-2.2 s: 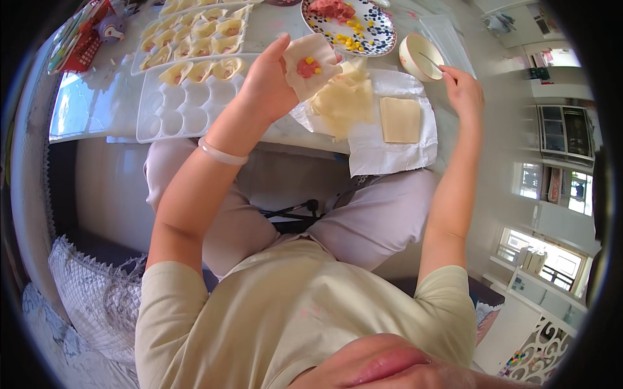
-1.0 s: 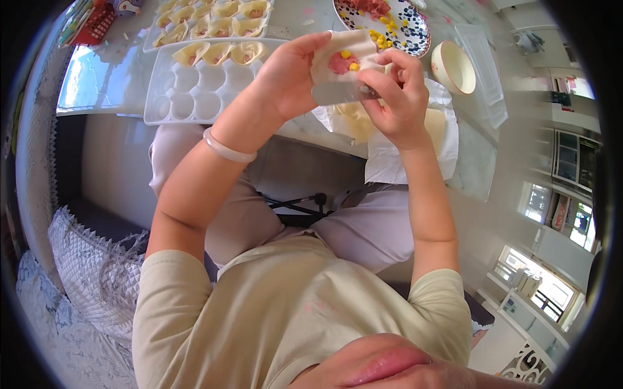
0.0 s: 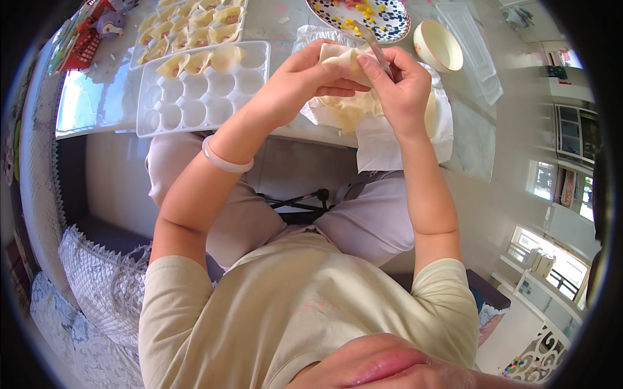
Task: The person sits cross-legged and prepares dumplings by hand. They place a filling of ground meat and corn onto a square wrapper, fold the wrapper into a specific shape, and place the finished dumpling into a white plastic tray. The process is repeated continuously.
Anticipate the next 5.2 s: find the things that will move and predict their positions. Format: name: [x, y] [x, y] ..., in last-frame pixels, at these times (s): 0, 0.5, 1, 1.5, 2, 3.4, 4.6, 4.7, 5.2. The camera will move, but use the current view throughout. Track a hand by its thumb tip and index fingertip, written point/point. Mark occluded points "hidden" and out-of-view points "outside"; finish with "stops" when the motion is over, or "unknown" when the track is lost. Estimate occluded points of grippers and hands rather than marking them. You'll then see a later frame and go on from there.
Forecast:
metal table knife: [376, 51] [378, 47] [381, 39] [395, 35] [414, 46] [367, 49] [339, 50] [345, 44] [337, 50]
dumpling wrapper with meat and corn filling: [346, 62] [350, 74] [349, 56] [352, 51] [357, 44] [335, 53] [340, 64] [343, 60] [339, 68]
left hand: [341, 62]/[355, 58] [341, 61]/[337, 63] [347, 51]/[347, 49] [342, 64]/[334, 57] [345, 55]/[372, 53] [332, 54]/[346, 50] [327, 68]/[340, 59] [328, 68]/[340, 61] [337, 67]/[334, 67]
right hand: [360, 61]/[366, 62] [355, 71]/[357, 66] [357, 63]/[348, 62] [365, 51]/[360, 46] [377, 45]/[361, 38] [394, 71]/[380, 45] [344, 62]/[354, 54] [348, 59]/[359, 49] [345, 75]/[349, 72]

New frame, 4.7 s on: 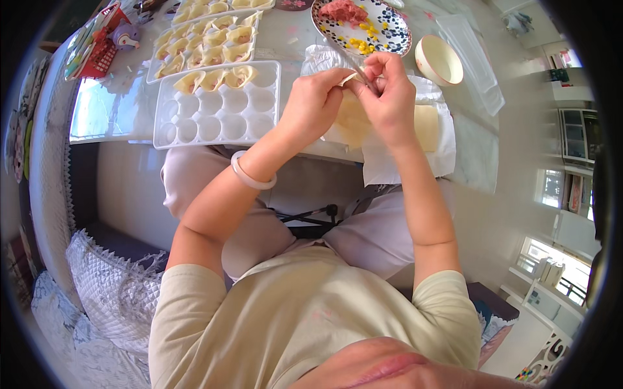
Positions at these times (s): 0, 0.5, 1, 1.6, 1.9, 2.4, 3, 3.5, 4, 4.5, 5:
metal table knife: [350, 64] [343, 70] [358, 72] [387, 103] [400, 117] [404, 129] [415, 118] [418, 114] [439, 105] [465, 100] [492, 96]
dumpling wrapper with meat and corn filling: [349, 80] [345, 87] [270, 72] [261, 73] stops
dumpling wrapper with meat and corn filling: hidden hidden hidden hidden hidden hidden [419, 119] [416, 119] [418, 127] [413, 119] [466, 116]
left hand: [335, 88]/[346, 80] [343, 87]/[340, 86] [265, 65]/[264, 60] [264, 65]/[261, 48] [330, 123]/[334, 110] [379, 163]/[382, 154] [416, 142]/[399, 136] [408, 138]/[400, 136] [411, 145]/[413, 137] [400, 153]/[405, 142] [412, 146]/[412, 131]
right hand: [353, 78]/[363, 68] [350, 94]/[354, 91] [352, 88]/[354, 82] [376, 102]/[380, 102] [401, 142]/[413, 136] [410, 143]/[413, 142] [419, 135]/[414, 139] [420, 131]/[416, 134] [432, 120]/[427, 121] [429, 122]/[431, 113] [474, 110]/[472, 105]

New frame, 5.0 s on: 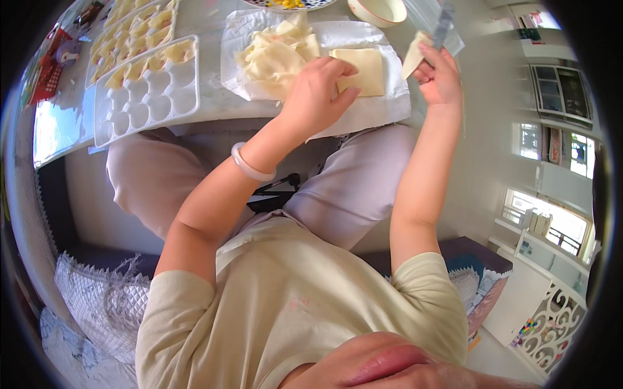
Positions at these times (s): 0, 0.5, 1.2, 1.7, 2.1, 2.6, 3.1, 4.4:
metal table knife: [442, 29] [324, 43] [327, 49] [329, 53] [363, 37] [359, 33] [355, 29] [338, 43]
dumpling wrapper with meat and corn filling: [416, 54] [322, 77] [326, 82] [327, 82] [334, 68] [332, 69] [334, 79] [273, 66]
left hand: [354, 92]/[351, 76] [316, 75]/[318, 70] [321, 74]/[319, 78] [322, 69]/[320, 75] [320, 61]/[316, 69] [333, 66]/[331, 70] [332, 56]/[331, 67] [245, 29]/[275, 34]
right hand: [423, 45]/[420, 42] [326, 70]/[324, 68] [329, 72]/[329, 74] [329, 68]/[328, 71] [354, 52]/[349, 58] [350, 47]/[344, 56] [341, 59]/[340, 59] [313, 55]/[308, 66]

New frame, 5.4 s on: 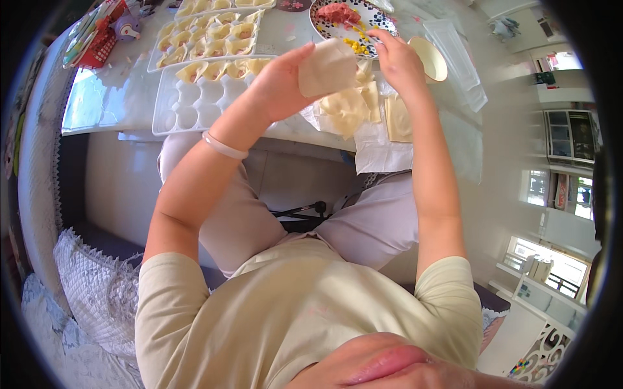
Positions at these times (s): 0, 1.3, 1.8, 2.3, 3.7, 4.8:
metal table knife: [364, 32] [356, 48] [344, 55] [324, 74] [330, 24] [320, 60]
dumpling wrapper with meat and corn filling: [327, 67] [322, 65] [322, 59] [311, 57] [293, 56] [290, 51]
left hand: [308, 41]/[340, 49] [309, 42]/[323, 46] [300, 42]/[321, 43] [286, 45]/[309, 39] [267, 42]/[291, 31] [262, 42]/[289, 33]
right hand: [377, 42]/[371, 31] [375, 51]/[368, 45] [365, 71]/[353, 58] [350, 102]/[336, 81] [341, 28]/[338, 23] [337, 85]/[325, 64]

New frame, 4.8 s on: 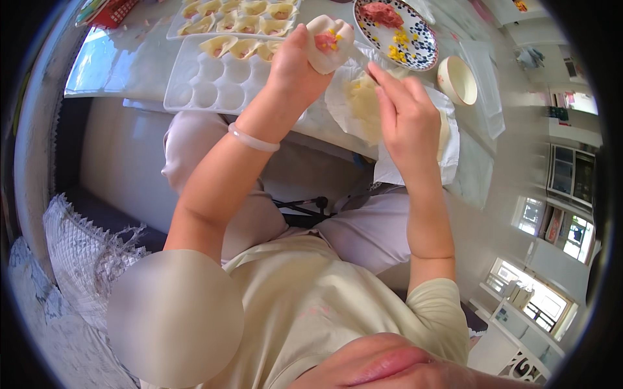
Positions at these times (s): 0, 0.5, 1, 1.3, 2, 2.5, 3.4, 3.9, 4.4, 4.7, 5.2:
metal table knife: [362, 61] [459, 80] [467, 80] [368, 64] [356, 115] [372, 104] [399, 85] [435, 81] [457, 92] [417, 80] [457, 81]
dumpling wrapper with meat and corn filling: [328, 44] [336, 52] [355, 67] [358, 72] [362, 76] [382, 86] [381, 93] [407, 81] [414, 78] [384, 77] [372, 90]
left hand: [300, 28]/[331, 24] [312, 28]/[342, 26] [329, 33]/[364, 45] [328, 30]/[373, 47] [339, 48]/[369, 61] [386, 92]/[389, 94] [380, 89]/[367, 86] [381, 100]/[372, 96] [377, 71]/[385, 71] [355, 59]/[371, 53] [361, 74]/[371, 69]
right hand: [376, 91]/[368, 67] [463, 101]/[461, 87] [471, 96]/[471, 86] [393, 88]/[389, 66] [373, 102]/[373, 90] [385, 82]/[397, 82] [373, 99]/[368, 96] [402, 81]/[393, 77] [419, 75]/[407, 66] [393, 80]/[386, 74] [470, 95]/[464, 86]

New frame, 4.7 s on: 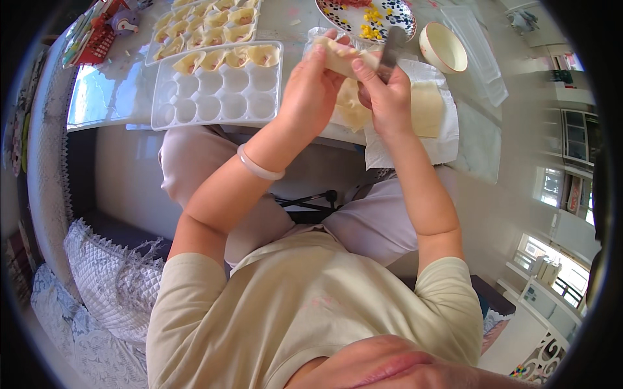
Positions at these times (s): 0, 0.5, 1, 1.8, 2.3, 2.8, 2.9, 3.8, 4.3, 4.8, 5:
metal table knife: [389, 53] [444, 49] [365, 42] [357, 51] [353, 54] [346, 58] [354, 58] [453, 62] [406, 108] [410, 95] [407, 69]
dumpling wrapper with meat and corn filling: [345, 56] [337, 74] [337, 66] [343, 54] [350, 64] [339, 74] [334, 80] [159, 66] [166, 70] stops
square dumpling wrapper: [425, 109] [425, 109] [425, 109] [425, 109] [425, 109] [425, 109] [425, 109] [425, 109] [425, 109] [408, 118] [381, 105]
left hand: [318, 46]/[338, 36] [330, 60]/[342, 52] [336, 63]/[345, 53] [335, 63]/[343, 47] [339, 74]/[349, 65] [341, 77]/[339, 69] [321, 73]/[319, 65] [161, 67]/[154, 57] [349, 131]/[357, 115] [389, 85]/[403, 103] [369, 75]/[387, 81]
right hand: [363, 58]/[356, 54] [460, 61]/[452, 53] [402, 63]/[389, 44] [348, 62]/[358, 58] [355, 68]/[359, 63] [348, 76]/[354, 76] [347, 75]/[348, 70] [434, 77]/[433, 73] [412, 117]/[419, 113] [405, 113]/[405, 110] [403, 78]/[401, 66]

